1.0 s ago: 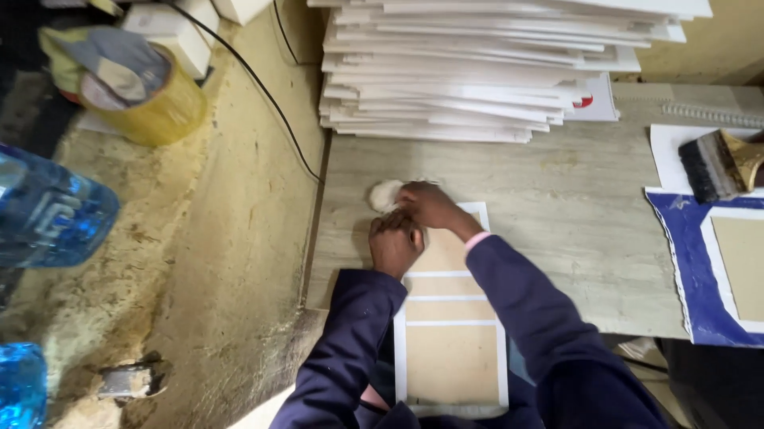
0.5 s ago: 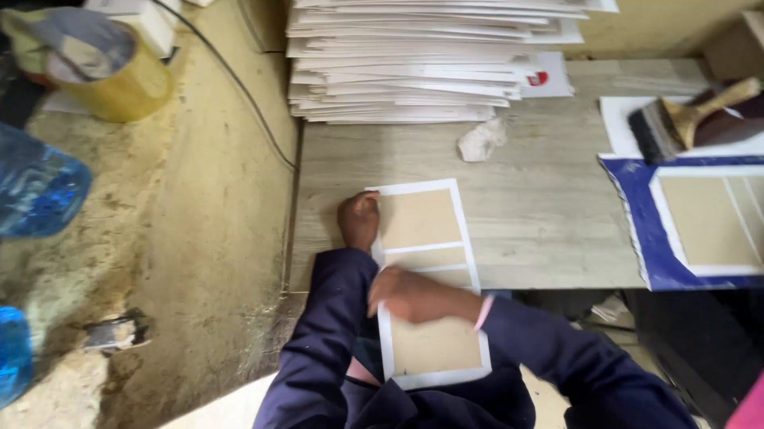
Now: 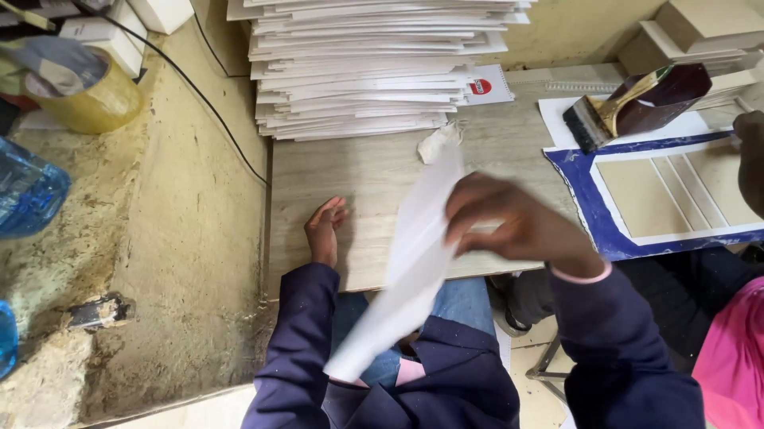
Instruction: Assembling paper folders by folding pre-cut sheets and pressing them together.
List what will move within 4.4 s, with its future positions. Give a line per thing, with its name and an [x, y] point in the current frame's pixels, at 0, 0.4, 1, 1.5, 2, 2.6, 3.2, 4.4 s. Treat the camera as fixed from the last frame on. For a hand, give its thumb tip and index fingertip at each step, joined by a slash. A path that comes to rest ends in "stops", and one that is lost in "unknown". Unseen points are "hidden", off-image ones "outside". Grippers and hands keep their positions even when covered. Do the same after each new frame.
white-edged cardboard folder cover: [403, 260] [423, 267] [418, 272] [415, 276] [416, 279] [407, 277] stops
crumpled white cloth: [436, 144] [436, 144] [436, 144] [436, 144] [436, 144] [436, 144] [436, 144] [404, 199]
left hand: [333, 210]/[337, 199] [335, 197]/[351, 188] [357, 196]/[357, 191] [359, 197]/[358, 192] [353, 206]/[360, 197] [348, 197]/[353, 196] [367, 216]/[364, 199] [358, 218]/[364, 209]
right hand: [454, 253]/[449, 247] [450, 197]/[459, 202] [449, 179]/[449, 175] [458, 187]/[452, 189] [456, 186]/[453, 188] [422, 188]/[417, 183] [374, 217]/[373, 210] [406, 213]/[408, 212]

